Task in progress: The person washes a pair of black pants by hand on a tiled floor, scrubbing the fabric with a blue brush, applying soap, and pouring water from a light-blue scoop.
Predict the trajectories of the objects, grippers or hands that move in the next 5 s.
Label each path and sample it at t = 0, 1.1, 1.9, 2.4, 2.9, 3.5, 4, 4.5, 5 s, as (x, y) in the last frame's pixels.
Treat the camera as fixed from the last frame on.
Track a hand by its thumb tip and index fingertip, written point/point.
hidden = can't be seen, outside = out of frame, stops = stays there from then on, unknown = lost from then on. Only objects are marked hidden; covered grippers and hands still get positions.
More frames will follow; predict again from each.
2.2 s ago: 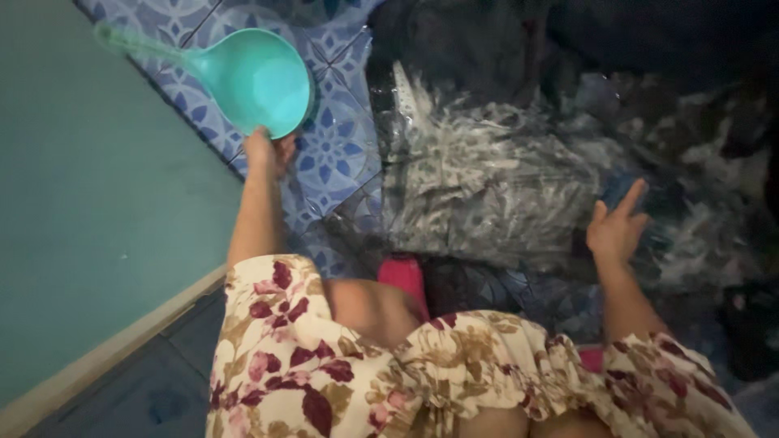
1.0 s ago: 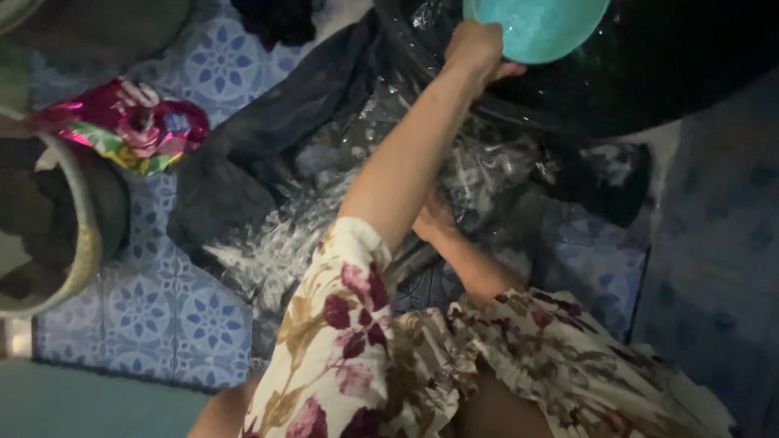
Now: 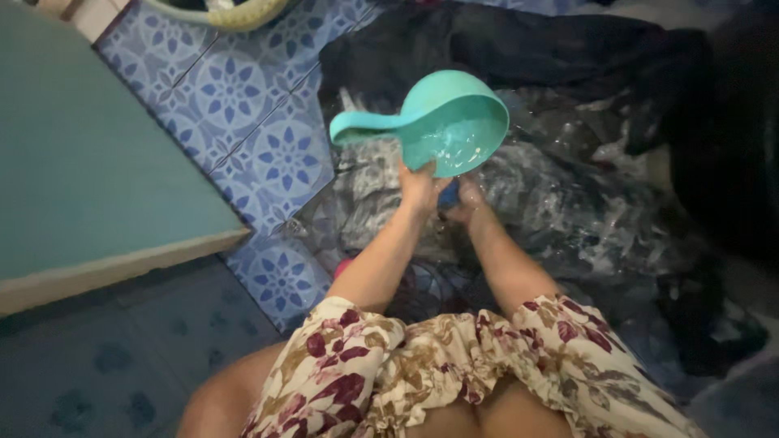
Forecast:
light-blue plastic water scoop: (450, 122) (275, 141) stops
blue scrub brush: (449, 195) (516, 190) (542, 142) (475, 174) (471, 211) (440, 218) (422, 171) (421, 239) (414, 167)
black pants: (499, 170) (510, 188) (504, 183) (516, 191) (501, 193) (516, 174) (507, 167) (525, 178) (519, 168)
left hand: (434, 159)/(422, 144) (398, 199)/(366, 194) (402, 213)/(381, 202) (406, 224)/(387, 212) (403, 212)/(376, 197) (433, 262)/(402, 259) (435, 262)/(400, 261) (437, 268)/(410, 263) (439, 263)/(410, 266)
right hand: (453, 165)/(438, 170) (507, 204)/(527, 201) (519, 154)/(540, 130) (503, 157)/(526, 132) (474, 203)/(518, 175) (450, 227)/(427, 231) (417, 219)/(428, 182) (419, 210)/(411, 181) (418, 189)/(398, 173)

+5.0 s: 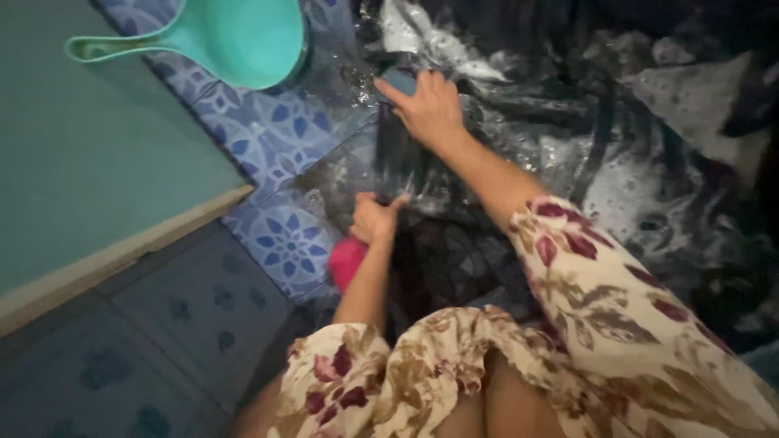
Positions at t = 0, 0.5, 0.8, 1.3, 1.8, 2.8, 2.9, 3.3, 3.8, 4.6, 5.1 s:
blue scrub brush: (400, 85) (389, 173) (412, 110) (404, 179) (431, 71) (392, 156) (416, 91) (577, 141) (601, 177) (568, 154) (629, 175)
black pants: (517, 109) (520, 114) (521, 118) (526, 113) (506, 108) (503, 117) (494, 109) (478, 117) (478, 98) (452, 91) (454, 99)
left hand: (405, 200)/(372, 199) (397, 192)/(368, 194) (404, 200)/(370, 197) (396, 192)/(370, 195) (393, 194)/(360, 193) (384, 181)/(347, 169) (377, 177)/(339, 167) (374, 170)/(335, 156) (360, 35)/(339, 44) (373, 92)/(355, 27) (371, 94)/(355, 31)
right hand: (400, 115)/(379, 90) (388, 148)/(423, 95) (407, 136)/(393, 104) (405, 192)/(381, 177) (426, 127)/(402, 115) (390, 144)/(405, 111) (424, 124)/(393, 98) (546, 161)/(551, 147) (576, 190)/(603, 170) (522, 159)/(552, 147) (588, 146)/(622, 143)

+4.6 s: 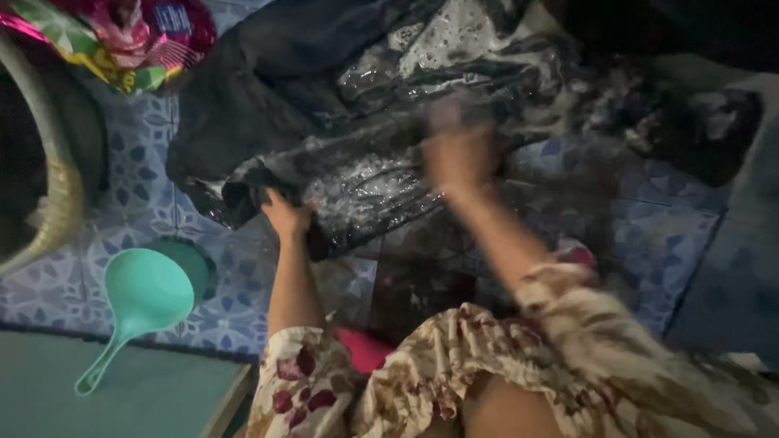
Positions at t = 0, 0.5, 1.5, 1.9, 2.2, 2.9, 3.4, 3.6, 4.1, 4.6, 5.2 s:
blue scrub brush: (453, 118) (505, 87) (485, 49) (514, 102) (354, 187) (519, 94) (336, 215) (523, 87) (502, 118) (396, 128) (372, 149)
black pants: (359, 152) (367, 154) (357, 140) (346, 148) (357, 137) (356, 149) (364, 149) (360, 173) (370, 173) (356, 178) (367, 173)
left hand: (312, 207)/(267, 187) (313, 210)/(269, 189) (307, 208)/(267, 188) (300, 202)/(258, 180) (313, 202)/(264, 183) (284, 196)/(271, 192) (309, 239)/(292, 247) (306, 261)/(288, 271) (337, 238)/(285, 214) (329, 255)/(292, 241) (310, 262)/(292, 276)
right hand: (425, 156)/(438, 125) (452, 104)/(472, 76) (465, 48)/(502, 40) (496, 132)/(500, 141) (372, 197)/(356, 174) (510, 115)/(529, 74) (360, 200)/(359, 177) (506, 100)/(517, 89) (492, 125)/(490, 96) (401, 121)/(402, 103) (371, 157)/(392, 141)

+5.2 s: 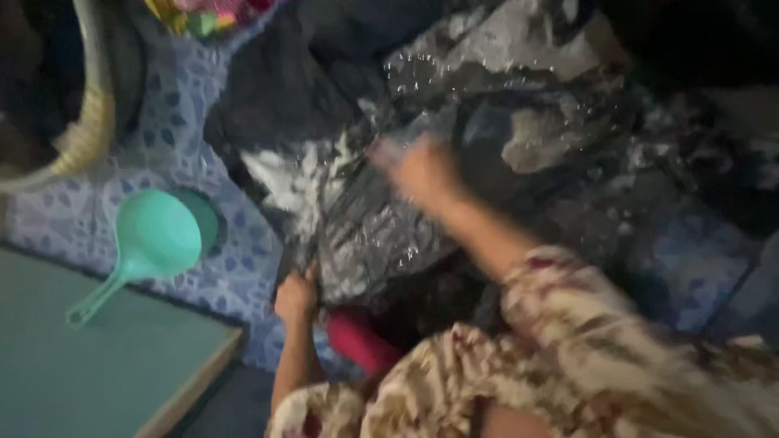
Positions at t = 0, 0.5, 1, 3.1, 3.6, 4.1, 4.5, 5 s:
blue scrub brush: (392, 153) (355, 195) (352, 213) (385, 192) (400, 169) (497, 128) (596, 70) (566, 102)
black pants: (383, 176) (391, 184) (392, 182) (362, 134) (407, 135) (427, 155) (404, 151) (366, 174)
left hand: (317, 261)/(298, 273) (361, 249)/(310, 218) (355, 264)/(303, 225) (375, 216)/(315, 179) (366, 238)/(311, 198) (361, 249)/(309, 210) (341, 229)/(302, 211) (211, 222)/(221, 210)
right hand: (391, 161)/(413, 147) (357, 216)/(336, 202) (348, 231)/(340, 214) (399, 199)/(424, 179) (433, 181)/(443, 158) (470, 164)/(479, 142) (573, 95)/(596, 54) (546, 128)/(577, 83)

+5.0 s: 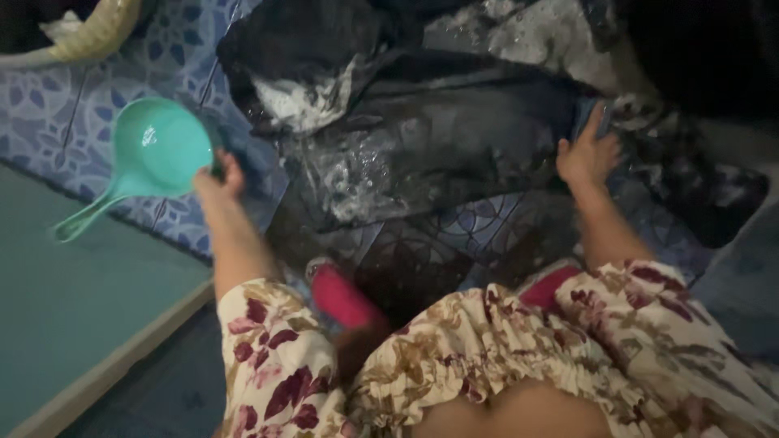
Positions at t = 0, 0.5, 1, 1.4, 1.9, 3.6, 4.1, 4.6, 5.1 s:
light-blue plastic water scoop: (161, 148) (333, 108) (250, 111) (198, 168) (173, 158) stops
blue scrub brush: (588, 119) (561, 137) (561, 137) (561, 137) (561, 137) (440, 166) (347, 170) (422, 191) (645, 164)
black pants: (402, 128) (402, 128) (402, 128) (402, 128) (358, 161) (380, 135) (394, 131) (404, 138) (398, 145)
left hand: (201, 158)/(213, 147) (350, 133)/(340, 122) (271, 159)/(286, 151) (245, 191)/(262, 182) (335, 181)/(336, 170) (323, 183)/(324, 181) (327, 188)/(324, 189) (309, 193)/(304, 202) (365, 163)/(362, 127)
right hand: (559, 141)/(601, 103) (407, 121)/(406, 110) (540, 131)/(541, 126) (537, 170)/(534, 166) (497, 197)/(505, 180) (449, 189)/(449, 164) (368, 183)/(362, 166) (441, 195)/(450, 172) (622, 173)/(673, 160)

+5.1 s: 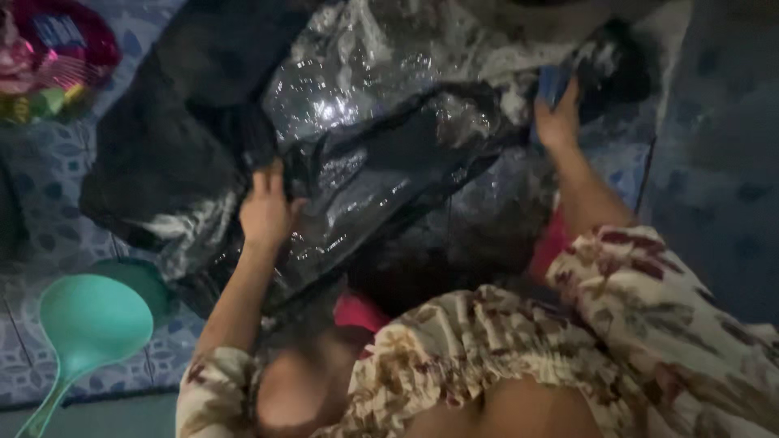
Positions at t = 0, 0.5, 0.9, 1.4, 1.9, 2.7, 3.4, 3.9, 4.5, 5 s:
blue scrub brush: (551, 85) hidden hidden hidden hidden hidden hidden hidden hidden (587, 194)
black pants: (304, 183) (252, 160) (272, 168) (237, 171) (262, 129) (253, 153) (296, 176) stops
left hand: (292, 203)/(270, 171) (169, 193)/(162, 180) (261, 189)/(249, 182) (176, 187)/(169, 178) (293, 220)/(298, 198) (271, 202)/(263, 185) (277, 222)/(261, 199) (288, 234)/(265, 219) (292, 237)/(282, 221) (88, 349)/(42, 374)
right hand: (537, 99)/(577, 67) (569, 107)/(602, 82) (549, 46)/(558, 43) (659, 47)/(654, 55) (548, 77)/(561, 63) (554, 48)/(565, 27) (87, 52)/(77, 45) unknown

